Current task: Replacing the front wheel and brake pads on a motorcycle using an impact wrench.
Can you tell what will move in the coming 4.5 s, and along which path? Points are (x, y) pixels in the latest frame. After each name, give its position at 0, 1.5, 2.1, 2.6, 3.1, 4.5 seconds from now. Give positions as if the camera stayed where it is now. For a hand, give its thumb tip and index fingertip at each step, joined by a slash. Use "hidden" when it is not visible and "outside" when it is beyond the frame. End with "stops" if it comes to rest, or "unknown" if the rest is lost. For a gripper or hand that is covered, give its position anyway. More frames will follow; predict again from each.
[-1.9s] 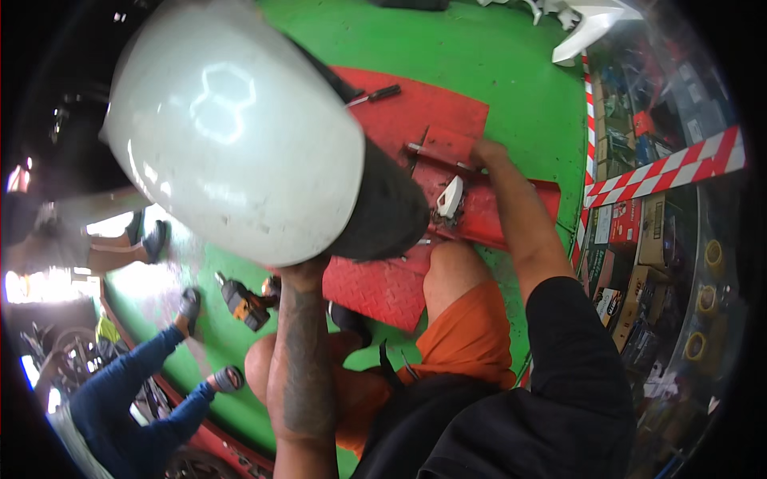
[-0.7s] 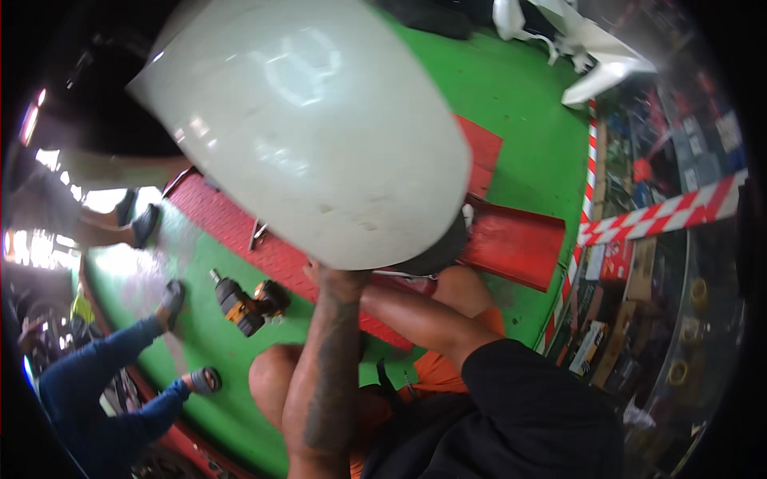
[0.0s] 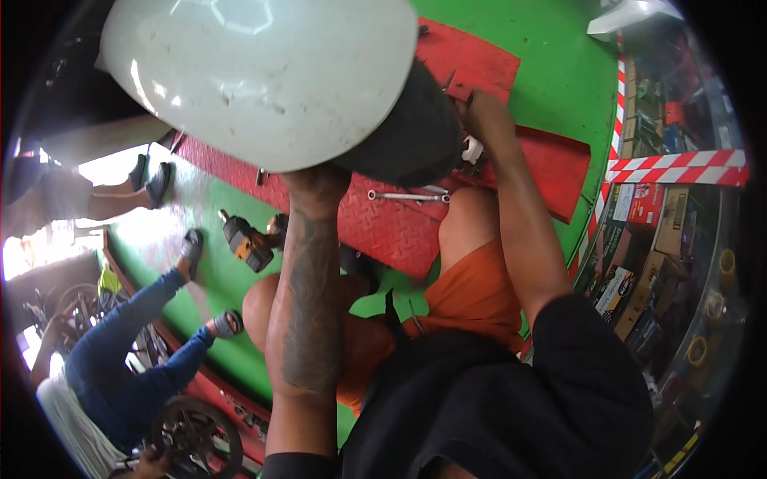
motorcycle front wheel with black tire and brake disc: (401, 138) (395, 126) (359, 105) (331, 86) (363, 94) (329, 89)
left hand: (241, 138)/(282, 97) (268, 124)/(303, 61) (307, 73)/(324, 30) (340, 42)/(314, 12) (286, 59)/(314, 14) (265, 202)/(265, 164)
right hand: (463, 105)/(471, 101) (426, 181)/(427, 172) (384, 164)/(471, 43) (425, 144)/(498, 38) (427, 151)/(476, 36) outside

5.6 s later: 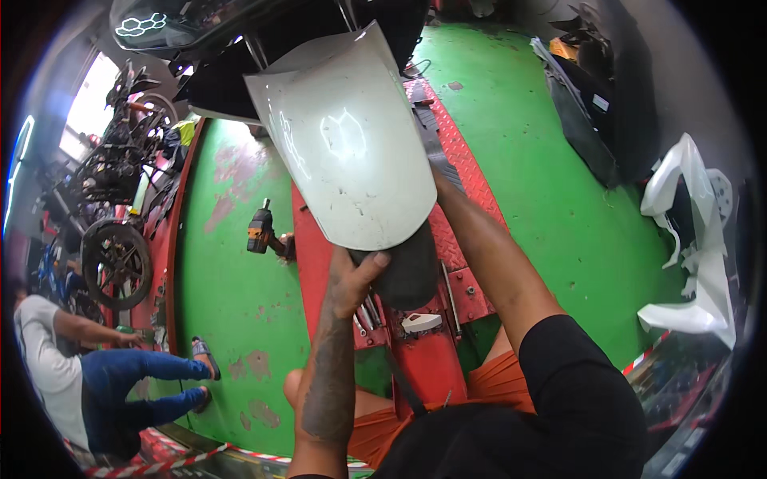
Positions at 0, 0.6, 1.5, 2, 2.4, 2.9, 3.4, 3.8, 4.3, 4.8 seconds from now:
motorcycle front wheel with black tire and brake disc: (399, 251) (391, 223) (385, 232) (385, 238) (373, 217) (415, 241) (419, 252) (426, 267) (412, 298) (409, 299)
left hand: (375, 259)/(356, 218) (320, 270)/(325, 232) (327, 329)/(320, 282) (341, 334)/(320, 296) (361, 306)/(307, 284) (400, 286)/(335, 272) (399, 302)/(330, 302) (422, 288)/(332, 285) (429, 300)/(362, 276) (428, 302)/(355, 282)
right hand: (389, 148)/(400, 132) (387, 157)/(405, 137) (400, 185)/(389, 182) (404, 184)/(393, 173) (399, 185)/(395, 169) (406, 183)/(390, 181) (407, 182)/(391, 178) (406, 184)/(391, 181) stops

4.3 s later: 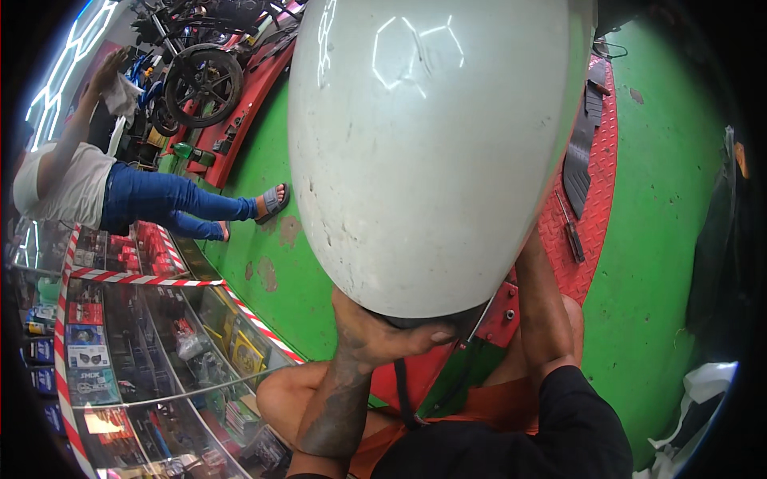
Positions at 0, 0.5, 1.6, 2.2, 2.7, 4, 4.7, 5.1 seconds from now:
motorcycle front wheel with black tire and brake disc: (425, 323) (423, 322) (439, 271) (465, 221) (458, 250) (463, 217) (449, 268) (435, 293)
small metal wheel spacer: hidden hidden hidden (514, 186) (496, 308) hidden hidden (492, 317)
small metal wheel spacer: hidden hidden hidden hidden hidden hidden (328, 236) (414, 285)
left hand: (440, 340)/(395, 255) (436, 343)/(386, 254) (421, 357)/(338, 252) (391, 315)/(327, 215) (403, 322)/(328, 216) (464, 230)/(443, 180) (350, 238)/(354, 240) (473, 376)/(471, 360)
right hand: (530, 175)/(520, 155) (528, 172)/(518, 154) (535, 175)/(511, 163) (513, 193)/(514, 180) (501, 310)/(498, 301) (443, 348)/(526, 257) (425, 365)/(474, 284) (479, 309)/(500, 232)

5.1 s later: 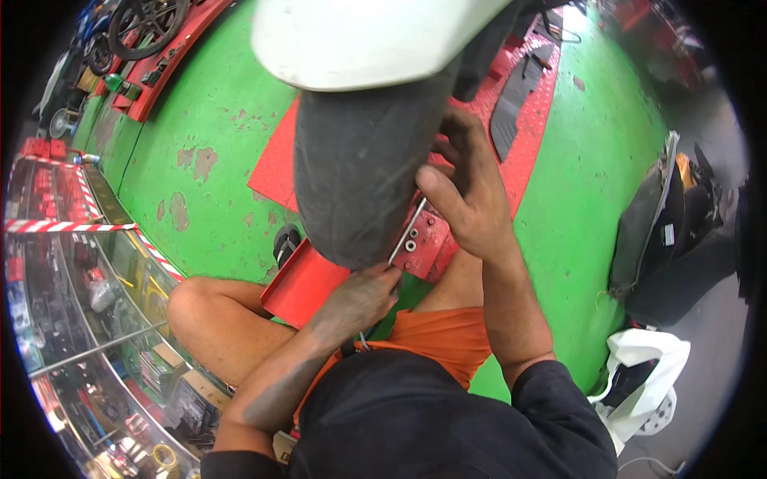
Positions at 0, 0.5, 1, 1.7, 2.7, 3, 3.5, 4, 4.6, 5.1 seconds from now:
motorcycle front wheel with black tire and brake disc: (366, 162) (384, 139) (399, 125) (372, 130) (373, 134) (371, 139) (380, 145) (410, 181) (333, 120) (332, 102)
small metal wheel spacer: (333, 195) (415, 256) stops
left hand: (395, 299)/(392, 281) (414, 314)/(403, 288) (313, 131)/(265, 74) (274, 180)/(291, 126) (242, 265)/(255, 168) (277, 268)/(260, 165) (391, 273)/(320, 147) (463, 280)/(383, 142) (195, 193)/(219, 138) (240, 174)/(173, 108)
right hand: (415, 174)/(436, 111) (404, 148)/(423, 103) (371, 165)/(373, 137) (443, 127)/(424, 128) (429, 126)/(393, 128) (430, 124)/(393, 127) (430, 121)/(392, 126) (429, 121)/(390, 124) (411, 129)/(379, 127) (417, 139)/(391, 126)

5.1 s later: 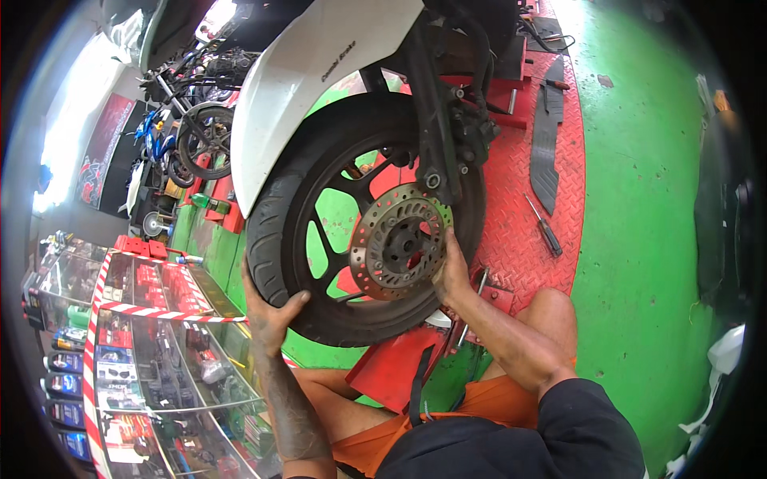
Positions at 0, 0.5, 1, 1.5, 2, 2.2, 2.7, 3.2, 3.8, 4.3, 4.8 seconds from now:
motorcycle front wheel with black tire and brake disc: (366, 225) (366, 231) (357, 231) (355, 260) (350, 288) (348, 288) (337, 301) (316, 314) (520, 195) (692, 344) (701, 361)
left hand: (304, 297)/(250, 255) (324, 314)/(251, 272) (320, 315)/(247, 270) (347, 384)/(261, 360) (361, 422)/(280, 417) (360, 425)/(279, 418) (339, 442)/(257, 431) (323, 444)/(243, 427) (378, 353)/(262, 267) (644, 381)/(704, 291) (651, 376)/(699, 319)
right hand: (452, 229)/(432, 221) (470, 214)/(463, 213) (437, 173)/(456, 145) (441, 164)/(455, 143) (473, 188)/(473, 179) (432, 249)/(428, 247) (424, 270)/(410, 270) (412, 306)/(403, 299) (615, 332)/(596, 310) (669, 397)/(673, 370) unknown

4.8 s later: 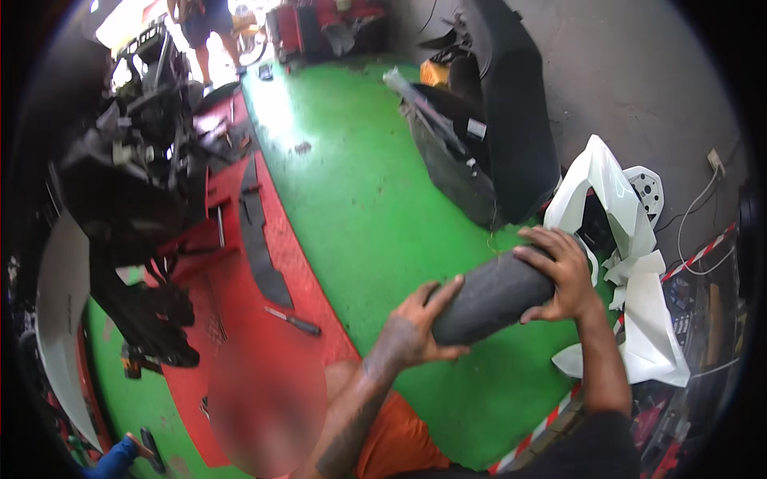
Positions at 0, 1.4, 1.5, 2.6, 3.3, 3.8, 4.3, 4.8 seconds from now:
motorcycle front wheel with black tire and brake disc: (501, 293) (502, 306) (502, 306) (465, 228) (374, 114) (352, 68) (361, 44) (377, 32)
left hand: (460, 350)/(457, 280) outside outside (502, 262)/(423, 273) (398, 117)/(355, 131) (357, 71)/(335, 83) (370, 38)/(352, 45) (379, 28)/(368, 32)
right hand: (524, 314)/(526, 252) (494, 328)/(510, 271) (491, 329)/(506, 272) (487, 204)/(493, 195) (411, 104)/(428, 113) (347, 65)/(373, 66) (340, 62)/(368, 69) (381, 29)/(390, 39)

